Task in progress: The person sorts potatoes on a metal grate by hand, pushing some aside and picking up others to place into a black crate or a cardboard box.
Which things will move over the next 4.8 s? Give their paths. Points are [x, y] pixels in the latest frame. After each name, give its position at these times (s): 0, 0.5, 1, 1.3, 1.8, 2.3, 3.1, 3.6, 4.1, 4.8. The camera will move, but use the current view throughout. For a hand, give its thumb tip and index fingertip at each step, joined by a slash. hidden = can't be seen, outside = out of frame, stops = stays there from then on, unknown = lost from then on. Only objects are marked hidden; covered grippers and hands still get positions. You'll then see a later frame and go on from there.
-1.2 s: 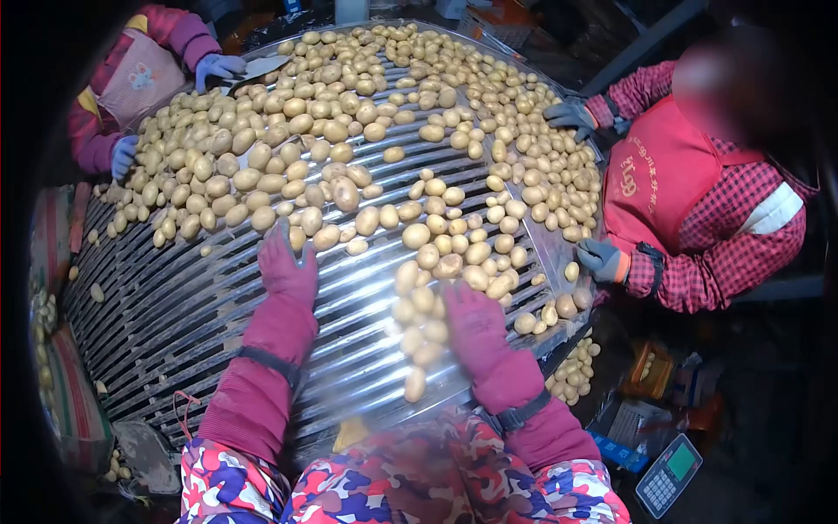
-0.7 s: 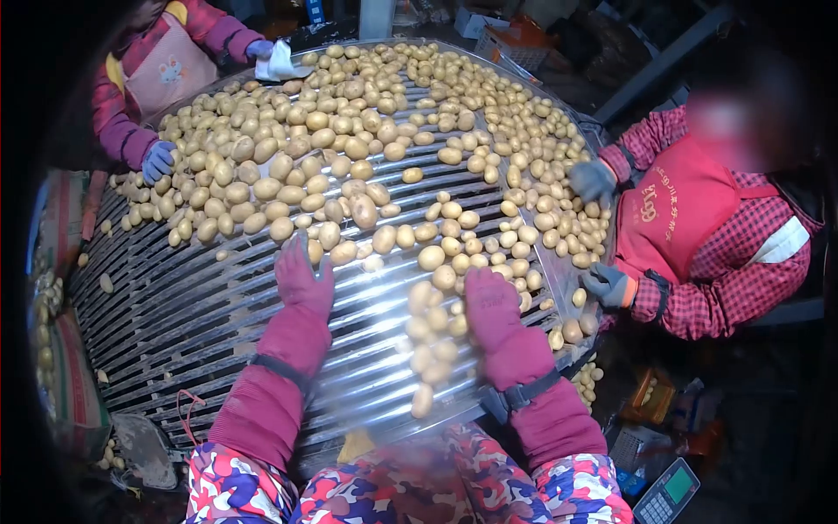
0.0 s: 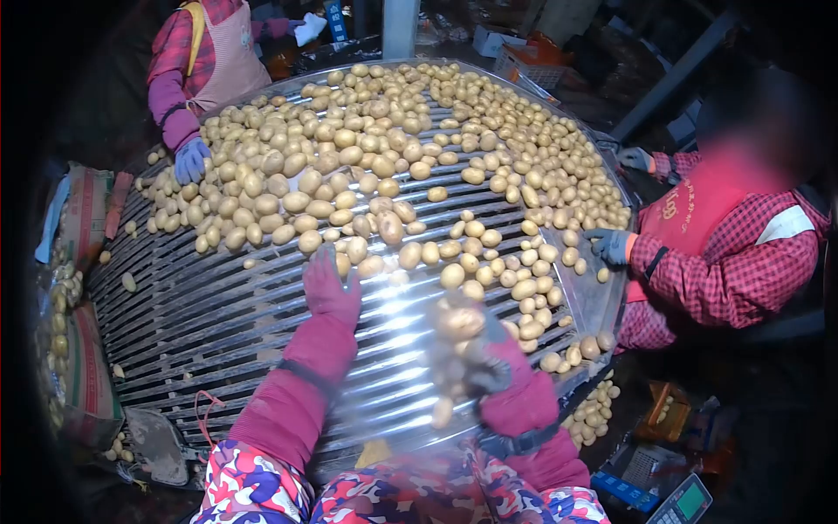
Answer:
handful of brownish potatoes: [461, 321] [373, 395] [380, 354] [383, 344] [387, 328] [380, 330] [394, 304] [379, 322] stops
left hand: [354, 274]/[327, 246] [385, 274]/[363, 241] [295, 229]/[263, 216] [358, 232]/[321, 206] [300, 218]/[297, 192] [361, 195]/[359, 170] [397, 337]/[399, 271] [406, 184]/[392, 144] [360, 195]/[363, 167] [355, 206]/[363, 176]
right hand: [469, 343]/[445, 302] [384, 373]/[356, 384] [383, 356]/[359, 361] [377, 361]/[356, 357] [381, 315]/[359, 325] [377, 320]/[366, 316] [417, 285]/[377, 283] [380, 312]/[359, 306] [391, 314]/[359, 315] [385, 309]/[362, 308]

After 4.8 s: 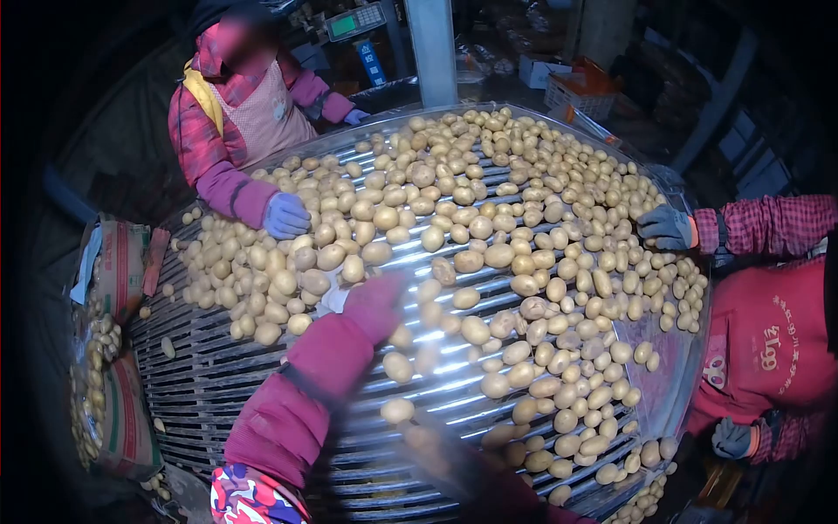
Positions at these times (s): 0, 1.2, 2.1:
handful of brownish potatoes: [423, 445] [426, 443] [409, 487]
round yellow potato: hidden [411, 353] [393, 481]
left hand: [399, 305]/[408, 268] [440, 369]/[432, 331] [407, 496]/[392, 452]
right hand: [429, 441]/[408, 420] [439, 439]/[417, 415] [417, 461]/[387, 453]

